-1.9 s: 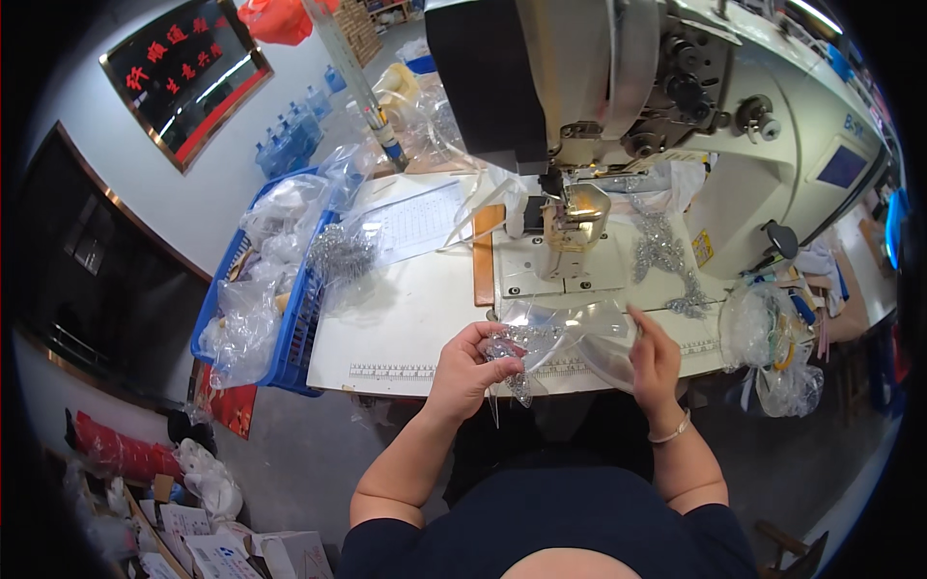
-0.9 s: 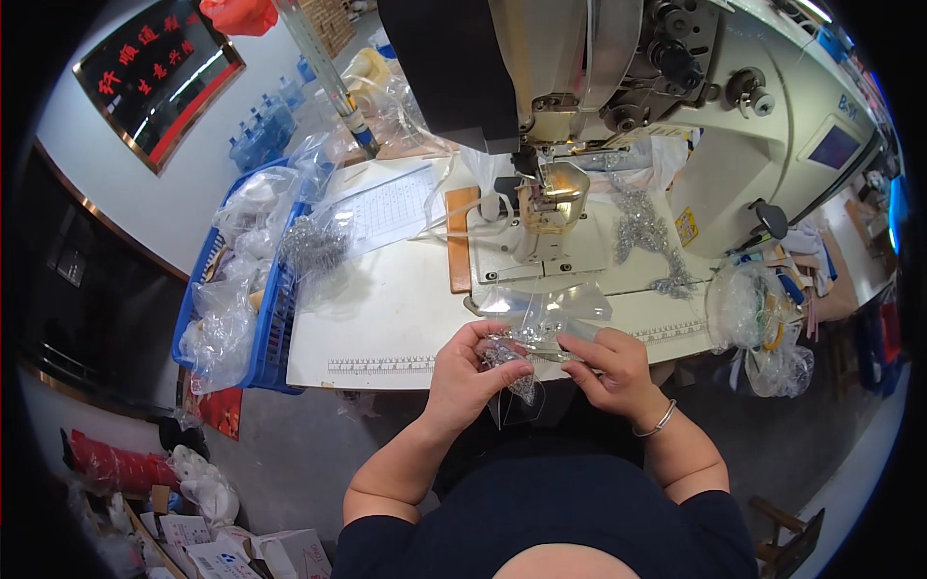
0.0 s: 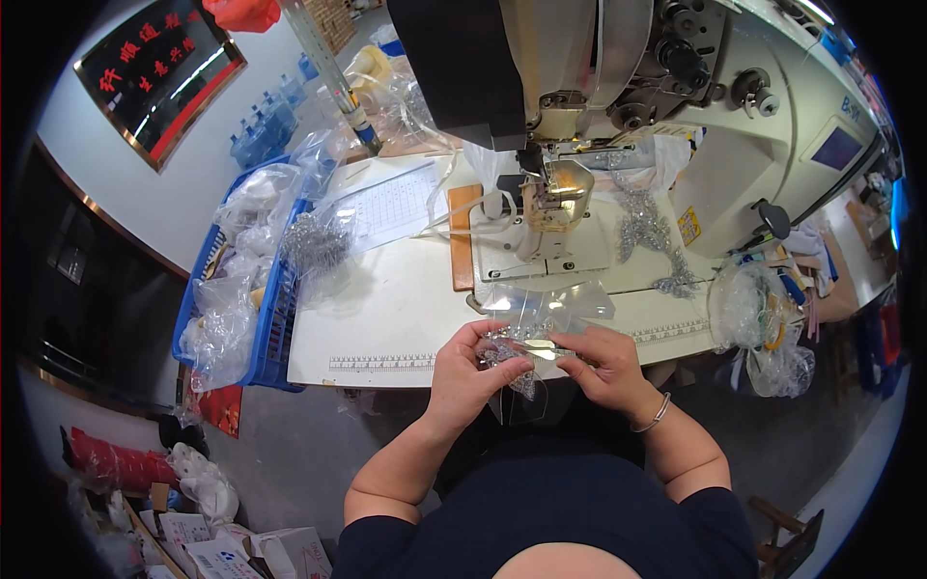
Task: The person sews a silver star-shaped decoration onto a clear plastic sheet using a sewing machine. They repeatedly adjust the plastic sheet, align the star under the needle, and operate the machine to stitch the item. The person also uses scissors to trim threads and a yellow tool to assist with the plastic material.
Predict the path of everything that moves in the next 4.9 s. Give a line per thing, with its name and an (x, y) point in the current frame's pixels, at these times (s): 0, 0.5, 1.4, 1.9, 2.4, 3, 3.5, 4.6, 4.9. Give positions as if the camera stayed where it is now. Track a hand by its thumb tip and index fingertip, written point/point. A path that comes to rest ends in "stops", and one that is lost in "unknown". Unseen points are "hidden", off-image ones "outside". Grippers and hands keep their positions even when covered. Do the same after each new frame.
thread snips with yellow-green and blue handles: (542, 349) (622, 308) (635, 291) stops
silver butterfly decoration sewn on clear plastic: (508, 360) (490, 339) (502, 323) (455, 339) (356, 254) (316, 230) (330, 233) hidden hidden
clear plastic sheet: hidden hidden hidden hidden hidden hidden hidden (560, 320) (566, 401)
left hand: (526, 362)/(508, 325) (494, 363)/(487, 321) (487, 338)/(471, 304) (404, 360)/(339, 322) (347, 271)/(342, 264) (293, 216)/(288, 223) (321, 218)/(289, 198) (543, 313)/(544, 299) (530, 418)/(549, 409)
right hand: (559, 368)/(556, 338) (613, 314)/(617, 293) (534, 316)/(520, 305) (459, 323)/(455, 321) (434, 293)/(433, 259) (575, 327)/(565, 309) (646, 315)/(641, 297) (573, 321)/(577, 307) (610, 397)/(600, 386)

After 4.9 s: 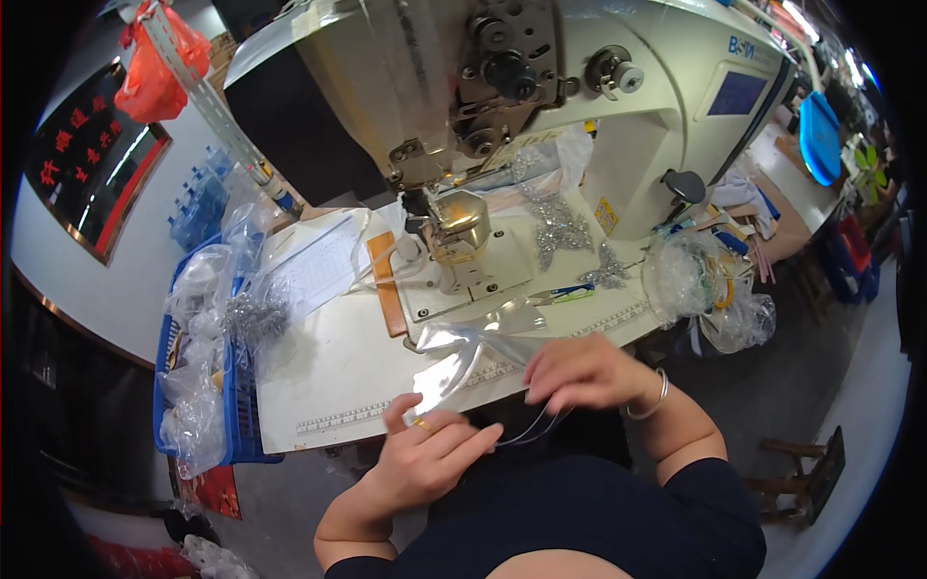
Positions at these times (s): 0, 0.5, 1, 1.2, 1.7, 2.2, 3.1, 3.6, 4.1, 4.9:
silver rhinestone butterfly decoration: (605, 271) (612, 264) (555, 288) (523, 292) (510, 351) (490, 345) (488, 349) (490, 347) (492, 347) (498, 343)
clear plastic sheet: (510, 420) (462, 381) (537, 407) (501, 375) (505, 366) stops
left hand: (481, 442)/(495, 431) (456, 373)/(459, 347) (485, 374)/(483, 345) (485, 354)/(484, 334) (488, 361)/(492, 349) (475, 353)/(473, 345) (470, 353)/(467, 346) (474, 351)/(470, 345) (477, 350)/(474, 348) (482, 348)/(477, 348)
right hand: (552, 406)/(539, 398) (624, 279)/(611, 262) (550, 292)/(543, 279) (522, 294)/(518, 290) (504, 334)/(503, 344) (496, 339)/(492, 343) (497, 334)/(493, 343) (500, 334)/(495, 342) (501, 334)/(497, 341) (504, 330)/(500, 336)

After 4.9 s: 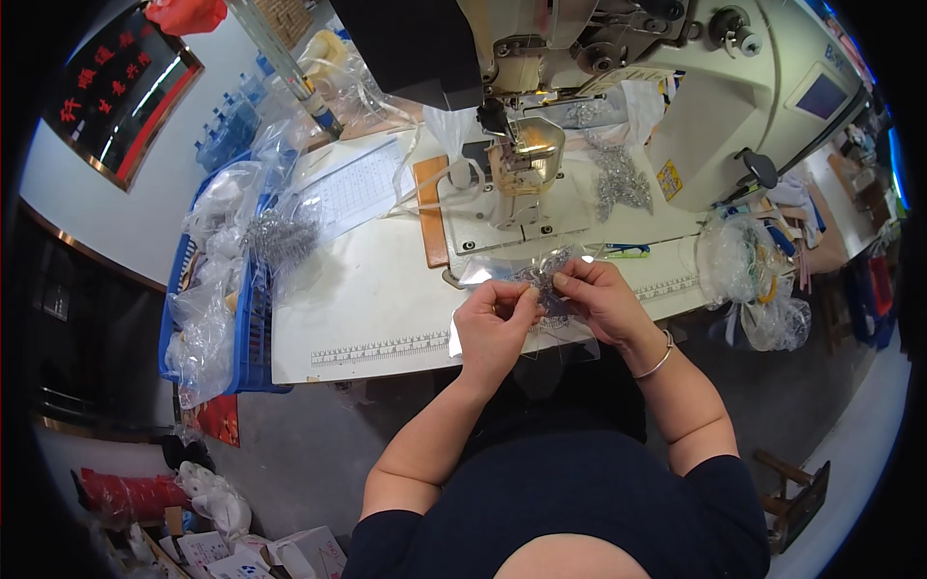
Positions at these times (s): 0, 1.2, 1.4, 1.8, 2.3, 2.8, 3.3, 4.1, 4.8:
silver rhinestone butterfly decoration: (549, 289) (542, 288) (540, 288) (543, 290) (535, 300) (529, 297) (526, 279) (521, 207) (513, 154)
clear plastic sheet: (546, 313) (543, 308) (541, 306) (541, 305) (536, 314) (529, 307) (524, 291) (518, 226) (501, 177)
left hand: (531, 293)/(525, 292) (532, 287)/(534, 278) (531, 293)/(536, 280) (532, 288)/(534, 281) (532, 302)/(530, 297) (530, 299)/(524, 295) (470, 279)/(529, 245) (514, 209)/(518, 188) (498, 152)/(496, 143)
right hand: (557, 277)/(552, 283) (543, 286)/(542, 275) (543, 288)/(544, 269) (571, 294)/(568, 258) (564, 296)/(561, 274) (552, 295)/(561, 288) (548, 260)/(556, 261) (540, 186)/(549, 193) (532, 137)/(550, 157)

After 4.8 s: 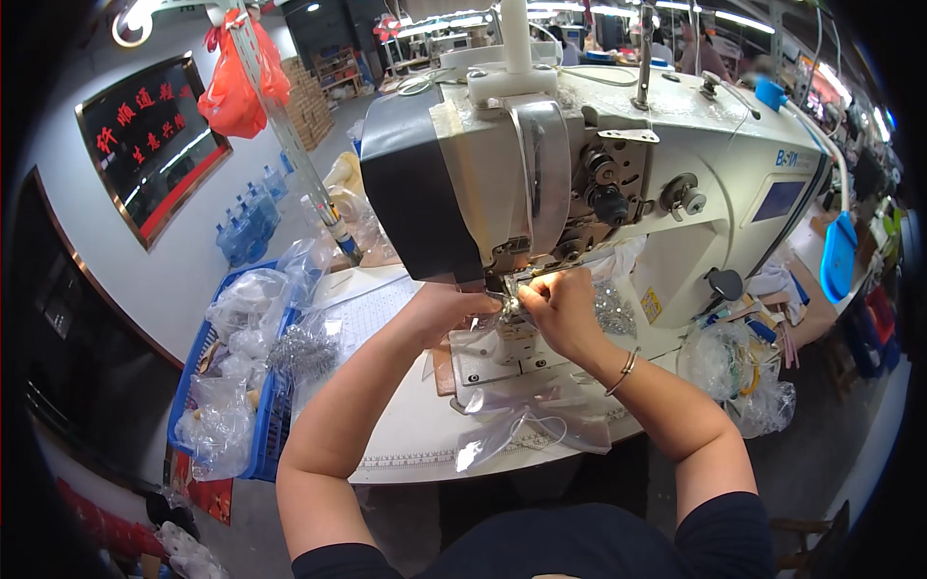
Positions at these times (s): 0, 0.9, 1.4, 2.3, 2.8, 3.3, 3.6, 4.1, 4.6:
silver rhinestone butterfly decoration: (510, 304) (503, 305) (506, 306) (511, 385) (475, 400) (499, 401) (497, 382) (459, 412) (462, 413)
clear plastic sheet: (500, 324) (494, 324) (497, 327) (504, 397) (458, 410) (500, 414) (495, 393) (456, 417) (433, 403)
left hand: (497, 304)/(496, 295) (487, 300)/(489, 282) (487, 301)/(487, 284) (503, 405)/(503, 378) (479, 403)/(465, 382) (503, 427)/(495, 369) (451, 457)/(389, 428) (461, 424)/(447, 399) (462, 422)/(449, 401)
right hand: (526, 289)/(540, 304) (526, 284)/(541, 299) (527, 287)/(544, 304) (537, 393)/(541, 394) (574, 389)/(575, 357) (516, 413)/(511, 398) (522, 387)/(525, 375) (481, 423)/(482, 414) (502, 401)/(495, 388)

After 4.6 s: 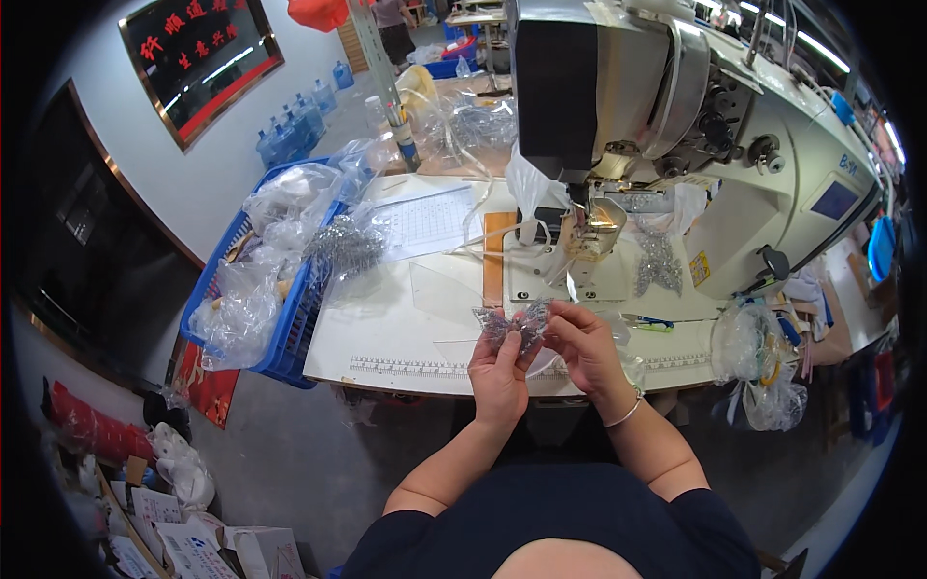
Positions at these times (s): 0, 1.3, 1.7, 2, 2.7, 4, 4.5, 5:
silver rhinestone butterfly decoration: (513, 324) (530, 323) (527, 323) (535, 326) (548, 327) (574, 285) (512, 306) (507, 344)
clear plastic sheet: (485, 308) (511, 323) (501, 319) (512, 323) (542, 337) (569, 295) (499, 321) (486, 324)
left hand: (511, 335)/(501, 310) (512, 337)/(521, 309) (521, 336)/(513, 309) (521, 337)/(525, 306) (528, 313)/(548, 279) (515, 268)/(514, 244) (513, 319)/(508, 288) (505, 358)/(485, 316)
right hand: (557, 319)/(551, 305) (557, 327)/(557, 322) (562, 330)/(561, 325) (560, 319)/(562, 322) (580, 322)/(582, 324) (599, 287)/(605, 290) (534, 330)/(553, 278) (552, 365)/(546, 302)

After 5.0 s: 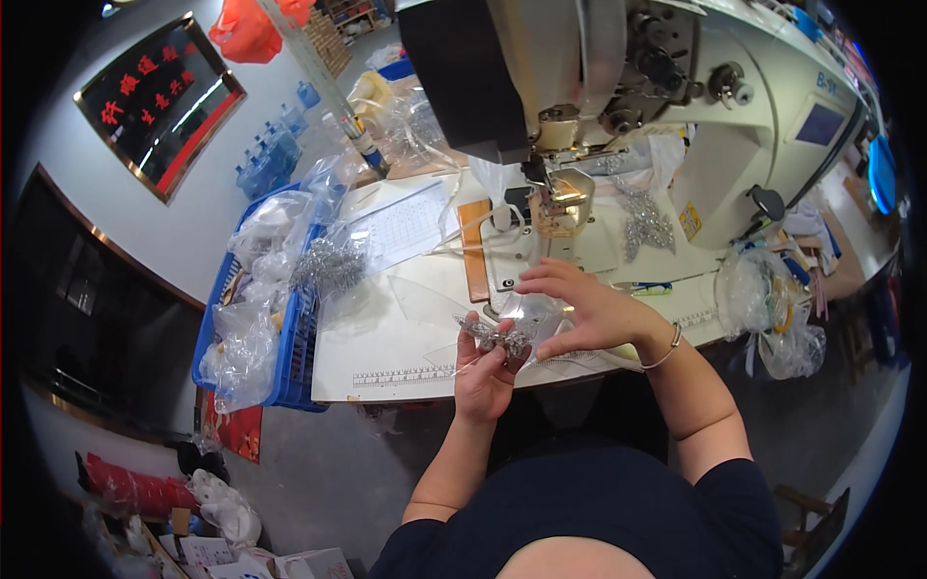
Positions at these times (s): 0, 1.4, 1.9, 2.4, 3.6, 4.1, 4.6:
silver rhinestone butterfly decoration: (495, 337) (508, 343) (531, 353) (530, 352) (518, 351) (508, 348) (507, 347)
clear plastic sheet: (471, 321) (482, 325) (527, 348) (524, 353) (498, 326) (491, 330) (497, 335)
left hand: (497, 352)/(468, 313) (501, 354)/(485, 322) (516, 349)/(512, 318) (492, 343)/(517, 319) (519, 356)/(505, 321) (502, 357)/(480, 323) (504, 356)/(478, 326)
right hand: (543, 353)/(527, 288) (551, 287)/(539, 275) (512, 327)/(513, 307) (515, 321)/(518, 308) (527, 339)/(526, 313) (570, 341)/(548, 294) (560, 344)/(561, 321)

